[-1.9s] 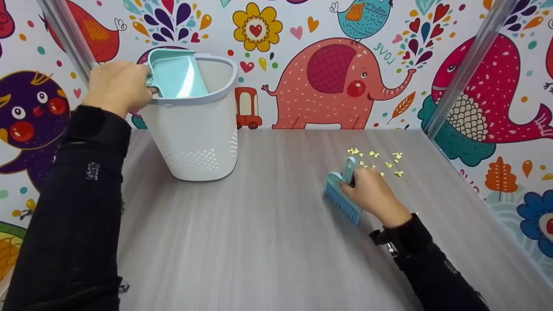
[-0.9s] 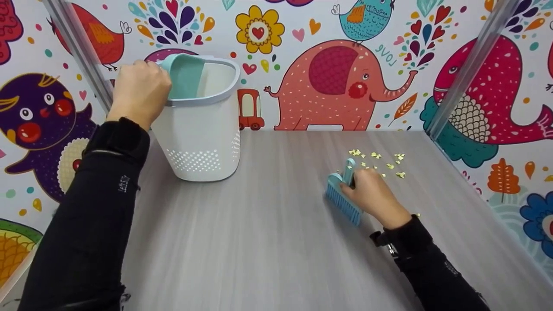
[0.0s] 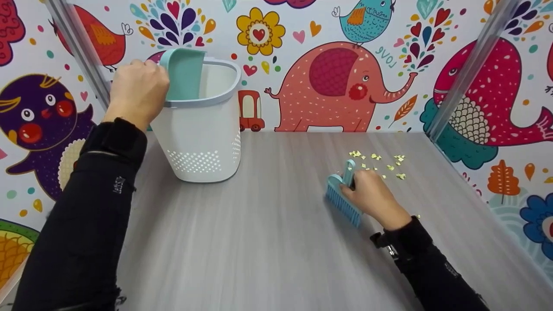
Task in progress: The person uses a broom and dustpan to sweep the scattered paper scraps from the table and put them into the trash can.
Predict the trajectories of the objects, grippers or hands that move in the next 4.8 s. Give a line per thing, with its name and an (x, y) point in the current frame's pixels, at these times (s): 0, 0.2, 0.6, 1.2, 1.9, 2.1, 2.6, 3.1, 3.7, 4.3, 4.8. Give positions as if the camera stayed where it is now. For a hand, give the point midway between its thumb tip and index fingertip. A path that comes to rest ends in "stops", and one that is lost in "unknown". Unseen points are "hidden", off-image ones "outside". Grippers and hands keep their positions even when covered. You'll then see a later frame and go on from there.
teal dustpan: (184, 77) (182, 71) (186, 55) (201, 43) (251, 97) (268, 117) (288, 172) (290, 191) (280, 207) stops
teal hand broom: (344, 198) (344, 198) (343, 198) (344, 198) (343, 198) (343, 198) (343, 198) (343, 198) (343, 197) (344, 198) (373, 180)
left hand: (154, 85) (154, 81) (155, 65) (168, 65) (222, 119) (239, 139) (263, 188) (264, 205) (254, 216) stops
right hand: (346, 194) (347, 194) (345, 194) (346, 194) (346, 194) (346, 193) (346, 194) (346, 194) (345, 194) (347, 194) (374, 174)

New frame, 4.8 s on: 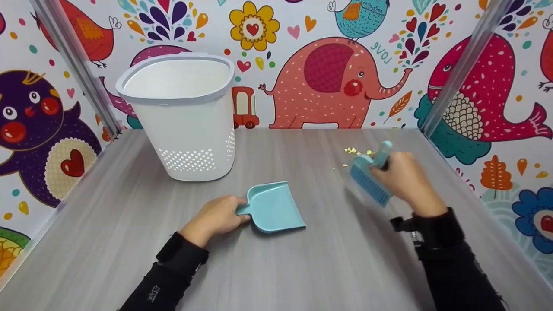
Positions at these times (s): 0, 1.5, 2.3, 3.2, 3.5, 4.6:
teal hand broom: (370, 177) (379, 182) (421, 166) (385, 172) (377, 174) (400, 163)
yellow paper scraps: (381, 166) (381, 166) (381, 166) (375, 169) (369, 175) (361, 180)
right hand: (371, 171) (381, 183) (423, 167) (388, 175) (380, 180) (404, 167)

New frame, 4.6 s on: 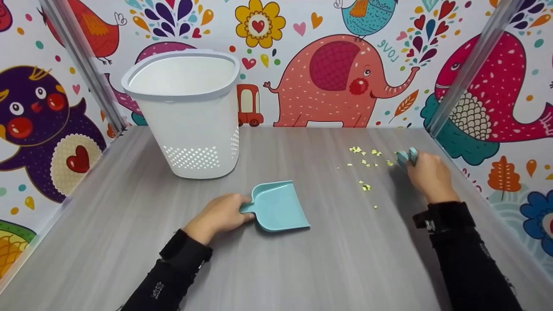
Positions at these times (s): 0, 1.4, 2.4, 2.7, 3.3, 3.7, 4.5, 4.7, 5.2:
teal hand broom: (406, 162) (373, 177) (364, 164) (353, 171) (349, 178) (361, 170) (363, 178) (357, 180) (350, 192)
yellow paper scraps: (366, 180) (362, 185) (358, 182) (358, 183) (351, 183) (351, 187) (349, 187) (347, 186) (337, 194)
right hand: (410, 167) (371, 176) (365, 166) (354, 173) (349, 182) (363, 172) (359, 181) (354, 184) (351, 189)

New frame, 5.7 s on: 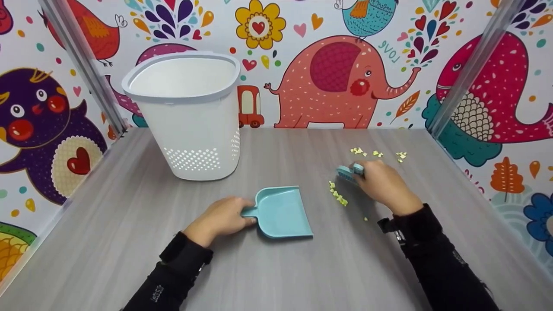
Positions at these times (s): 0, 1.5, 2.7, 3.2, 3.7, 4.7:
teal hand broom: hidden (351, 182) (348, 192) (331, 185) (341, 177) (310, 198)
yellow paper scraps: (338, 196) (338, 196) (337, 204) (321, 201) (321, 201) (309, 206)

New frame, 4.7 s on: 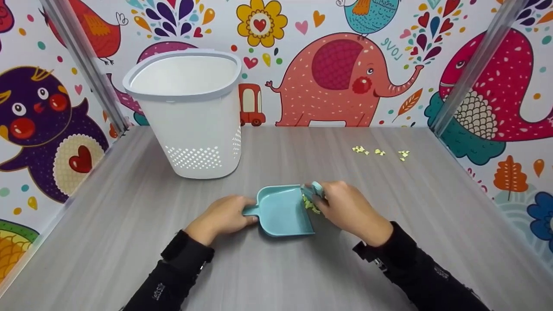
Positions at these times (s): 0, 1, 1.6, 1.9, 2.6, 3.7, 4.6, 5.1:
teal hand broom: (312, 197) (328, 183) (309, 198) (301, 201) (320, 184) (304, 209) (318, 185) (309, 206)
yellow paper scraps: (310, 205) (308, 205) (306, 205) (298, 211) (291, 210) (288, 214) stops
right hand: (311, 199) (327, 189) (307, 199) (298, 200) (317, 184) (298, 199) (314, 186) (302, 198)

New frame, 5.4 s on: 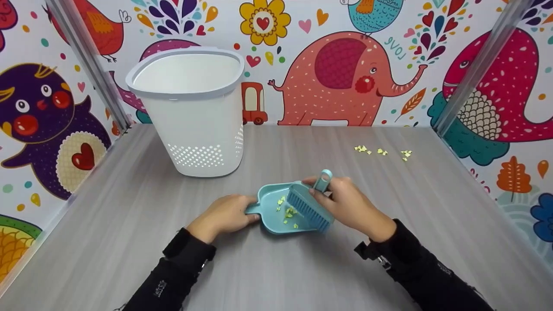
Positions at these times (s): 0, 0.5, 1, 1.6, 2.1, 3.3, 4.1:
teal hand broom: (310, 204) (327, 185) (329, 183) (315, 207) (301, 211) (335, 198) (333, 198)
right hand: (307, 191) (324, 175) (330, 187) (308, 195) (298, 197) (329, 179) (328, 182)

